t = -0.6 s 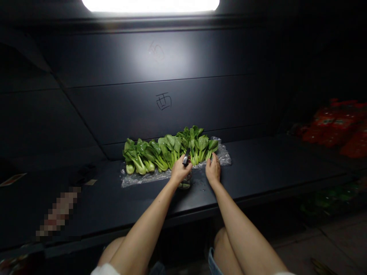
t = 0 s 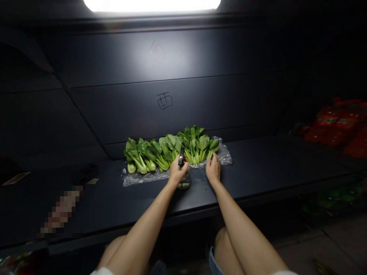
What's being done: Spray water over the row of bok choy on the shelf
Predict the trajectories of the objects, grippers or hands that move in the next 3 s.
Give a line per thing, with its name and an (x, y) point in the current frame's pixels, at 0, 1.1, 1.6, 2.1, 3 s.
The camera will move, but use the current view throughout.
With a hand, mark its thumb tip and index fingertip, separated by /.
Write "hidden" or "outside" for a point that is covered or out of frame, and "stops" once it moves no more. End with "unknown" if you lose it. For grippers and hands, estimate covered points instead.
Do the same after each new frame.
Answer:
clear spray bottle with black trigger: (183, 173) (169, 174) (167, 174) (165, 174) (153, 177)
left hand: (187, 163)/(186, 159) (172, 165)/(172, 161) (170, 165)/(169, 160) (168, 165)/(167, 161) (155, 166)/(153, 162)
right hand: (209, 158)/(211, 151) (204, 159)/(206, 152) (202, 159)/(204, 153) (199, 159)/(201, 152) (195, 160)/(196, 153)

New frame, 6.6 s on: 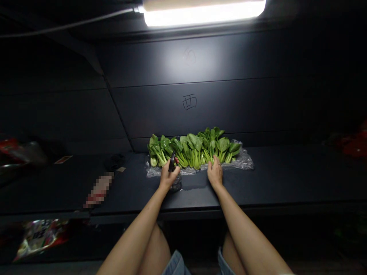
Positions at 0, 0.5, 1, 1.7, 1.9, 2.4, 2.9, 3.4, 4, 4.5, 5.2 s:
clear spray bottle with black trigger: (174, 174) (180, 174) (184, 172) (188, 174) (189, 174) (193, 173) (196, 173) (199, 173) (201, 172) (199, 171) (184, 172)
left hand: (178, 167)/(178, 161) (184, 166)/(183, 161) (187, 166)/(188, 160) (194, 166)/(195, 161) (194, 166)/(195, 161) (198, 166)/(199, 161) (203, 166)/(203, 162) (205, 165)/(205, 162) (207, 164)/(206, 160) (203, 163)/(202, 160) (187, 163)/(186, 159)
right hand: (211, 162)/(212, 155) (213, 162)/(215, 155) (213, 162)/(215, 155) (217, 161)/(220, 155) (218, 161)/(220, 155) (219, 162)/(222, 155) (222, 162)/(224, 155) (224, 162)/(227, 154) (224, 161)/(228, 154) (223, 161)/(227, 154) (219, 161)/(223, 154)

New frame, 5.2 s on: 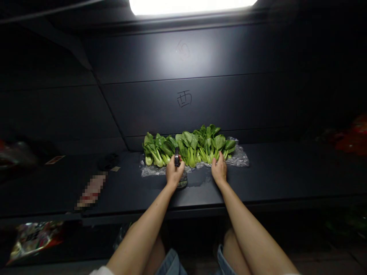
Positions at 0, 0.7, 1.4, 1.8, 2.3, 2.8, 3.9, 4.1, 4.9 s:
clear spray bottle with black trigger: (179, 170) (172, 171) (166, 172) (164, 172) (165, 171) (160, 174) stops
left hand: (182, 162)/(181, 157) (173, 162)/(172, 157) (167, 161)/(166, 158) (167, 163)/(165, 158) (169, 162)/(164, 156) (162, 172)/(143, 160) (190, 169)/(182, 151) (185, 156)/(189, 164) (171, 147)/(172, 170)
right hand: (215, 158)/(218, 151) (212, 158)/(216, 151) (210, 159)/(213, 152) (208, 159)/(211, 152) (208, 160)/(211, 152) (203, 161)/(206, 151) (201, 165)/(204, 150) (206, 154)/(203, 159) (217, 144)/(215, 163)

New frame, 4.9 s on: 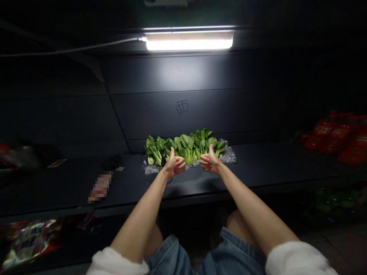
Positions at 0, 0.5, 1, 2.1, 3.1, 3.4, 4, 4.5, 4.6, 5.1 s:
clear spray bottle with black trigger: (167, 166) (167, 166) (168, 168) (186, 164) (185, 166) (185, 166) (184, 166) stops
head of bok choy: (150, 151) (150, 151) (150, 151) (152, 149) (156, 148) (154, 151) (158, 151) stops
left hand: (173, 146)/(174, 164) (139, 149)/(151, 165) (162, 178)/(166, 170) (158, 162)/(156, 157) (155, 162)/(154, 156) (160, 161)/(155, 157) (160, 163)/(158, 156) stops
right hand: (209, 143)/(208, 158) (183, 161)/(183, 164) (163, 163)/(167, 156) (181, 158)/(181, 158) (177, 159)/(178, 163) (176, 159)/(178, 162) (175, 161)/(177, 164) stops

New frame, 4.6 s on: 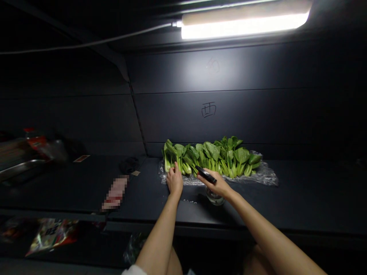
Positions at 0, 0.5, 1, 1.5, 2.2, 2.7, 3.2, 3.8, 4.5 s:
left hand: (179, 172)/(176, 162) (178, 171)/(175, 161) (178, 172)/(175, 162) (179, 173)/(176, 161) (170, 168)/(166, 164) (166, 171)/(164, 168) (168, 170)/(167, 168) (171, 171)/(170, 169) (169, 170)/(163, 163)

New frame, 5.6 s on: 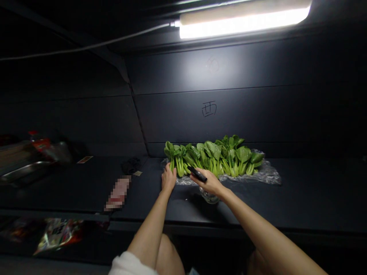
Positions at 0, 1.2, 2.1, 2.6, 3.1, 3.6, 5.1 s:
clear spray bottle with black trigger: (206, 187) (210, 187) (226, 187) (230, 188) stops
head of bok choy: (186, 163) (186, 163) (189, 159) (192, 158) (192, 158) (194, 161) (193, 161)
left hand: (174, 169)/(170, 164) (174, 169)/(169, 160) (203, 167)/(194, 166) (194, 165)/(192, 167) (196, 167)/(193, 162) (198, 171)/(191, 162) (194, 173)/(193, 166)
right hand: (191, 177)/(192, 177) (195, 175)/(196, 175) (212, 173)/(213, 176) (215, 174)/(215, 176) stops

